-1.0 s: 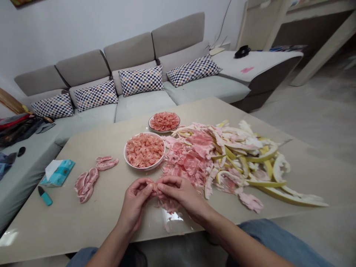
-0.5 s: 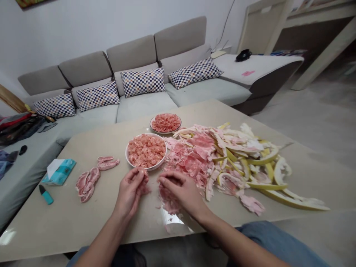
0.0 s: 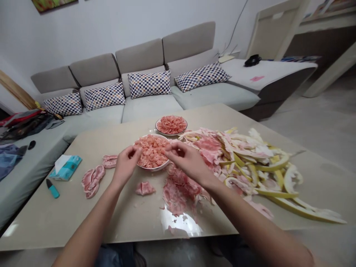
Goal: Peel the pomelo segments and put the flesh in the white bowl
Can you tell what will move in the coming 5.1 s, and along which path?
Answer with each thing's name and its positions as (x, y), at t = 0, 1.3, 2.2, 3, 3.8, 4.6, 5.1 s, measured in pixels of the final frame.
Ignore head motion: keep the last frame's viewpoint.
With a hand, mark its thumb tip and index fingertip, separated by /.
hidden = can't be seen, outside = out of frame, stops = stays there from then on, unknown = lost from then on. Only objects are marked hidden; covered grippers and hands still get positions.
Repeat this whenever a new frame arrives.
pink pomelo segment: (145, 188) (159, 198) (161, 196) (160, 198) (168, 197) (165, 200) (163, 199)
left hand: (145, 152)/(146, 155) (158, 202)/(154, 195) (162, 196)/(162, 188) (165, 208)/(162, 196) (161, 193)/(166, 197) (162, 200)/(162, 208) (162, 199)/(161, 209)
right hand: (168, 154)/(165, 154) (161, 203)/(165, 204) (173, 201)/(174, 208) (171, 198)/(168, 201) (177, 190)/(172, 183) (172, 192)/(166, 197) (177, 188)/(169, 197)

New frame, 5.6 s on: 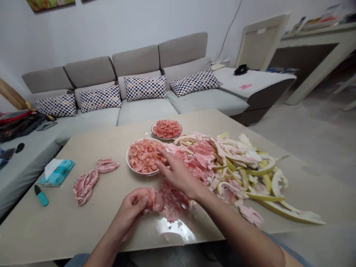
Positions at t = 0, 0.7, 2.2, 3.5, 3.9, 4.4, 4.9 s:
pink pomelo segment: (152, 200) (152, 198) (154, 203) (149, 209) (145, 192) (147, 195) (152, 198)
left hand: (150, 194)/(150, 207) (153, 200)/(158, 194) (149, 211)/(155, 208) (143, 213)/(147, 213) (146, 193)/(140, 187) (148, 196)/(145, 188) (152, 199)/(151, 193)
right hand: (157, 163)/(153, 154) (161, 168)/(153, 162) (154, 204)/(157, 199) (160, 195)/(155, 195) (155, 161)/(159, 171) (158, 188)/(154, 181) (166, 191)/(161, 191)

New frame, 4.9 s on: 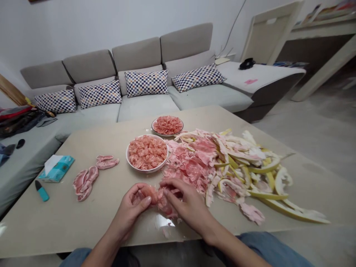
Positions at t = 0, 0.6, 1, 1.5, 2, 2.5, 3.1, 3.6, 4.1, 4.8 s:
left hand: (151, 197)/(151, 190) (151, 200)/(150, 192) (151, 199)/(151, 194) (151, 199)/(151, 197) (153, 200)/(152, 200) (149, 197)/(149, 200) (146, 193)/(146, 200) (143, 186)/(142, 190) (143, 188)/(144, 191) (144, 191)/(143, 195)
right hand: (165, 189)/(160, 188) (152, 200)/(155, 197) (151, 203)/(153, 197) (155, 196)/(153, 198) (153, 198)/(151, 197) (158, 188)/(157, 198) (163, 181)/(163, 189) (153, 148)/(146, 142) (153, 191)/(148, 189) (151, 156)/(143, 153)

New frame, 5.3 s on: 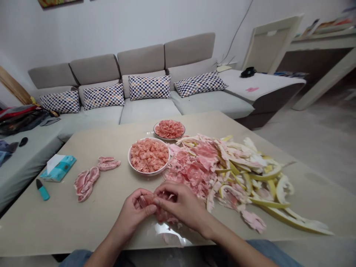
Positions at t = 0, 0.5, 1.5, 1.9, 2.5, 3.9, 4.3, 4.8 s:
left hand: (157, 206)/(153, 199) (155, 204)/(152, 197) (152, 200)/(150, 199) (154, 201)/(152, 200) (150, 198)/(150, 203) (154, 201)/(153, 199) (152, 199)/(151, 201) (143, 190)/(144, 191)
right hand: (154, 199)/(154, 199) (154, 200)/(152, 192) (154, 196)/(153, 192) (155, 196)/(155, 195) (161, 189)/(160, 189) (155, 202)/(158, 202) (159, 194)/(161, 195) (148, 147)/(147, 148)

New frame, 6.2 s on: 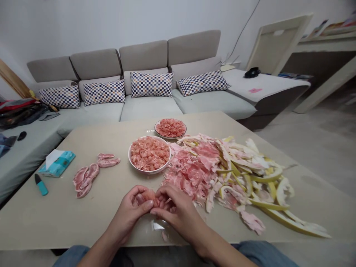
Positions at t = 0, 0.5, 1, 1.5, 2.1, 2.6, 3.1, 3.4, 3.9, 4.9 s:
pink pomelo segment: (149, 198) (150, 197) (149, 194) (148, 193) (143, 187) (144, 188) (148, 199) (146, 201) (150, 202) (151, 203)
left hand: (154, 201)/(151, 196) (152, 200)/(150, 194) (150, 194)/(147, 190) (146, 191)/(145, 189) (139, 185)/(139, 184) (142, 187)/(141, 183) (157, 202)/(150, 192) (159, 208)/(152, 196) (160, 209)/(155, 198) (155, 203)/(154, 197)
right hand: (150, 209)/(156, 202) (157, 202)/(155, 198) (156, 200)/(155, 199) (157, 194)/(155, 193) (165, 180)/(163, 178) (160, 148)/(155, 145) (151, 205)/(156, 194) (154, 202)/(156, 202) (160, 204)/(159, 207) (158, 205)/(154, 192)

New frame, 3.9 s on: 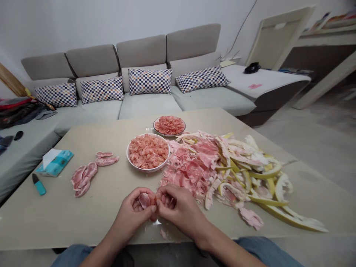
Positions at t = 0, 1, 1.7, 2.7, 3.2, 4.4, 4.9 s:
left hand: (158, 208)/(153, 197) (153, 202)/(153, 195) (152, 201)/(151, 194) (153, 203)/(150, 196) (153, 199)/(147, 192) (148, 195)/(145, 191) (150, 196)/(148, 193)
right hand: (158, 202)/(157, 205) (157, 203)/(152, 191) (154, 210)/(150, 192) (152, 203)/(150, 196) (149, 202)/(155, 194) (157, 185)/(156, 190) (154, 191)/(158, 196)

